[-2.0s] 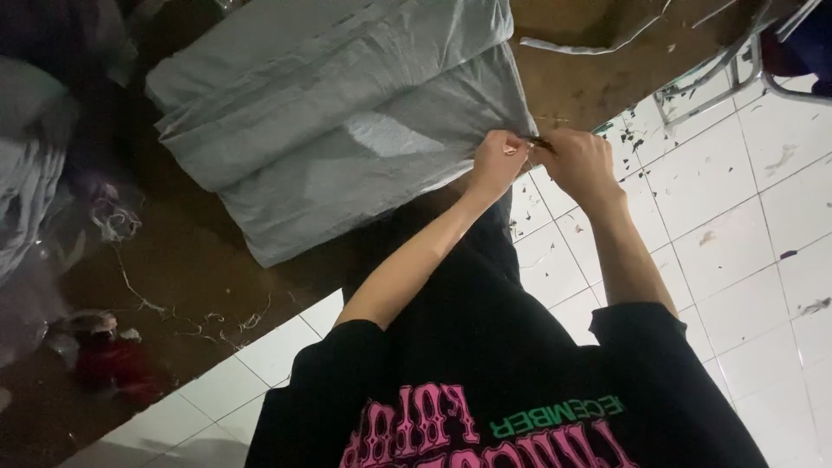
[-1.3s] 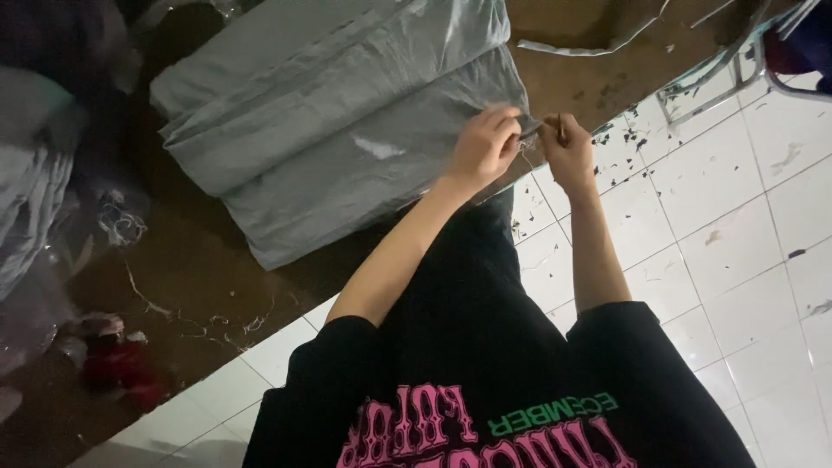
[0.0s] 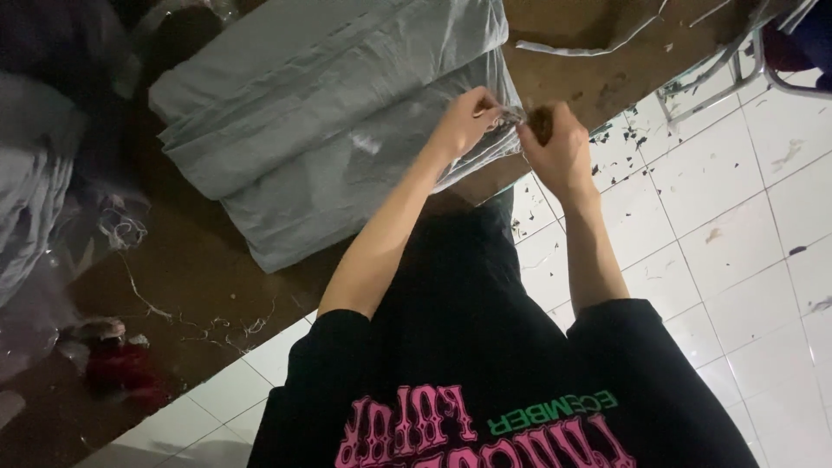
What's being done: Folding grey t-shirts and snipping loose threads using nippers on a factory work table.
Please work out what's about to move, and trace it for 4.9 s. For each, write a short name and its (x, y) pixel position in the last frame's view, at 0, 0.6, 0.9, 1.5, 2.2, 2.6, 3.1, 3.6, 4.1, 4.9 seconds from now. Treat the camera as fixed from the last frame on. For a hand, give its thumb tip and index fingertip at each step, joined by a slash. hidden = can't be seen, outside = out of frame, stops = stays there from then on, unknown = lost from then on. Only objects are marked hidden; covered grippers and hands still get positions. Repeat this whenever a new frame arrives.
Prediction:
thread nippers: (538, 124) (511, 130) (548, 133) (538, 132) (520, 144) (527, 143) (513, 125) (556, 128) (562, 123) (545, 132)
grey t-shirt: (373, 156) (370, 159) (371, 159) (369, 162) (371, 161) (371, 161) (374, 165) (377, 166) (381, 172) (375, 174)
left hand: (503, 108)/(499, 115) (499, 108)/(496, 111) (496, 112)/(500, 114) (504, 135)/(514, 118) (497, 132)/(498, 127) (496, 131)/(496, 126) (438, 199)/(434, 181) (260, 259)/(250, 261) (264, 278)/(275, 280) (256, 274)/(257, 272)
right hand: (522, 126)/(536, 119) (504, 137)/(505, 150) (536, 132)/(533, 136) (512, 122)/(518, 116) (508, 153)/(524, 147) (504, 145)/(511, 148) (502, 137)/(516, 122) (545, 134)/(539, 125) (535, 126)/(544, 131) (526, 138)/(536, 150)

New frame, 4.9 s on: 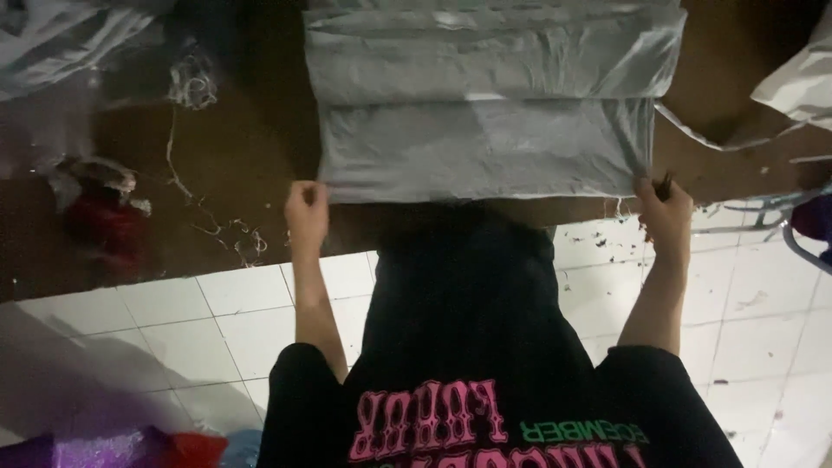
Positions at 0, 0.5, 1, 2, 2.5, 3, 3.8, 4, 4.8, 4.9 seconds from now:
thread nippers: (664, 187) (740, 165) (652, 48) (633, 187) (637, 239) (624, 190) (632, 193) (623, 190) (649, 166) (648, 158)
grey t-shirt: (485, 149) (503, 143) (499, 58) (484, 52) stops
grey t-shirt: hidden hidden (500, 142) (500, 142) (491, 134) (492, 134) (503, 134) (508, 131) stops
left hand: (320, 188)/(320, 186) (302, 188)/(309, 152) (370, 53)/(359, 14) (566, 173)/(580, 164) (594, 181)/(607, 170) (597, 176)/(604, 172) (614, 189)/(607, 187) (617, 190)/(611, 188) (611, 174)/(609, 174) (608, 174)/(609, 171)
right hand: (644, 184)/(643, 198) (705, 151)/(714, 137) (640, 45)/(651, 16) (606, 181)/(633, 175) (628, 241)/(630, 244) (612, 186)/(623, 190) (620, 198)/(639, 203) (613, 197)/(629, 191) (635, 163)/(633, 155) (635, 151)/(629, 154)

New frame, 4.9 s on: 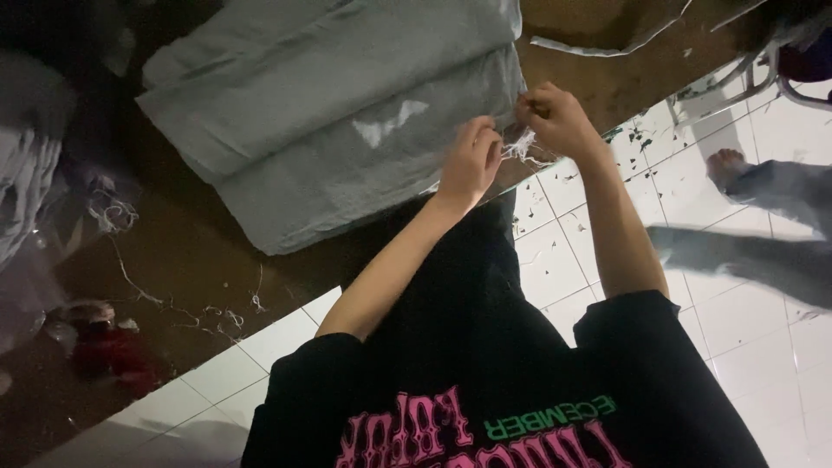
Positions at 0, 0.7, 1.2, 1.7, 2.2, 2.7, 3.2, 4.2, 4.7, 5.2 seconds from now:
thread nippers: (536, 110) (506, 124) (537, 115) (542, 111) (502, 126) (531, 109) (513, 121) (543, 128) (564, 137) (559, 116)
left hand: (499, 146)/(496, 144) (484, 123)/(486, 123) (499, 122)/(497, 115) (484, 114)/(480, 120) (483, 109)/(480, 115) (493, 123)/(493, 119) (484, 119)/(481, 123) (548, 214)/(539, 207) (499, 152)/(496, 146) (250, 232)/(238, 235)
right hand: (519, 110)/(517, 113) (506, 138)/(519, 135) (515, 114)/(518, 114) (520, 112)/(523, 110) (498, 145)/(515, 133) (507, 113)/(523, 112) (510, 134)/(522, 121) (522, 138)/(532, 123) (546, 138)/(551, 143) (541, 107)/(547, 118)

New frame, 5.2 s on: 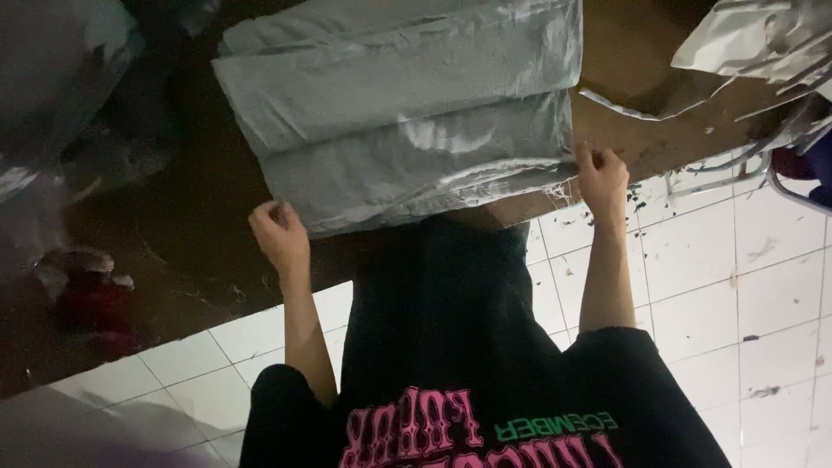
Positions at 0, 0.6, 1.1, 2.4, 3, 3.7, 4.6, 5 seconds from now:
thread nippers: (597, 159) (584, 155) (583, 156) (594, 158) (584, 158) (573, 158) (585, 160) (599, 162)
grey t-shirt: (422, 160) (422, 167) (421, 169) (423, 168) (406, 73) stops
left hand: (287, 207)/(274, 207) (289, 224)/(280, 226) (287, 226)/(283, 218) (299, 233)/(303, 233) (222, 102)/(193, 87) (305, 222)/(280, 209) (271, 232)/(274, 236) (283, 230)/(275, 222)
right hand: (582, 147)/(584, 158) (557, 154)/(570, 175) (557, 167)/(572, 176) (569, 161)/(580, 157) (595, 8)/(598, 10) (551, 157)/(571, 153) (566, 154)/(567, 164) (569, 155)/(575, 166)

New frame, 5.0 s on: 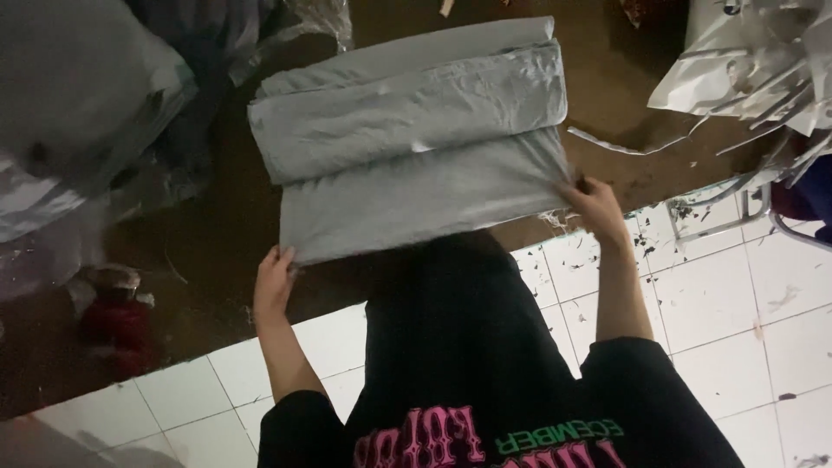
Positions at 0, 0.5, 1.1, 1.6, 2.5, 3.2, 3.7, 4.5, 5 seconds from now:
thread nippers: (584, 186) (600, 188) (493, 181) (331, 220) (343, 223) (336, 225) (336, 207) (331, 202) (336, 176)
left hand: (294, 245)/(288, 240) (282, 264)/(282, 263) (292, 252)/(295, 252) (317, 233)/(320, 231) (309, 232)/(309, 227) (299, 231)/(305, 231) (302, 229)/(306, 227) (331, 225)/(306, 214) (333, 221)/(321, 210)
right hand: (555, 180)/(563, 191) (570, 190)/(580, 205) (478, 181)/(488, 161) (330, 233)/(332, 222) (346, 234)/(348, 221) (339, 234)/(341, 219) (329, 232)/(325, 205) (322, 210)/(328, 207) (324, 182)/(334, 193)

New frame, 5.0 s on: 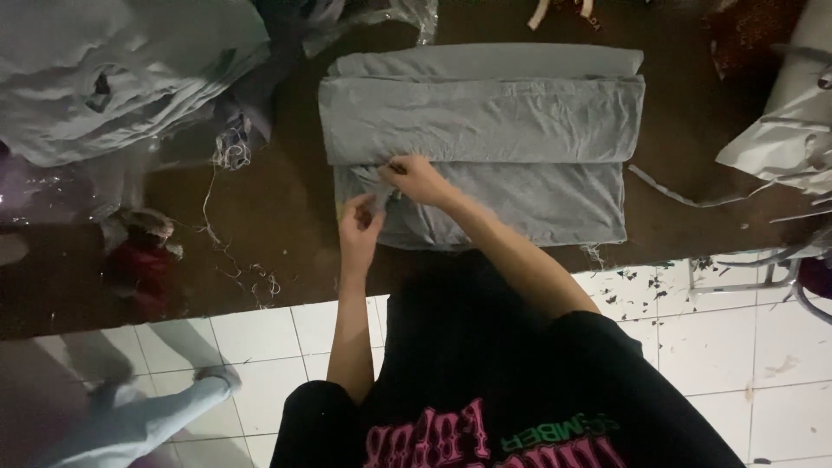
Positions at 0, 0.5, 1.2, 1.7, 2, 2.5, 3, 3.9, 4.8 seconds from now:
thread nippers: (397, 168) (407, 174) (381, 216) (392, 193) (402, 191) (404, 191) (409, 170) (413, 193) (382, 205)
left hand: (385, 212)/(374, 198) (354, 203)/(363, 209) (353, 205)/(359, 214) (343, 211)/(347, 215) (279, 265)/(268, 270) (377, 213)/(367, 205) (381, 219)/(369, 198) (372, 187)/(371, 182) (363, 190)/(369, 196)
right hand: (383, 171)/(390, 184) (399, 182)/(409, 168) (384, 224)/(395, 219) (386, 206)/(387, 195) (387, 200)/(388, 195) (389, 195)/(385, 191) (394, 176)/(400, 189) (398, 201)/(403, 187) (378, 191)/(381, 211)

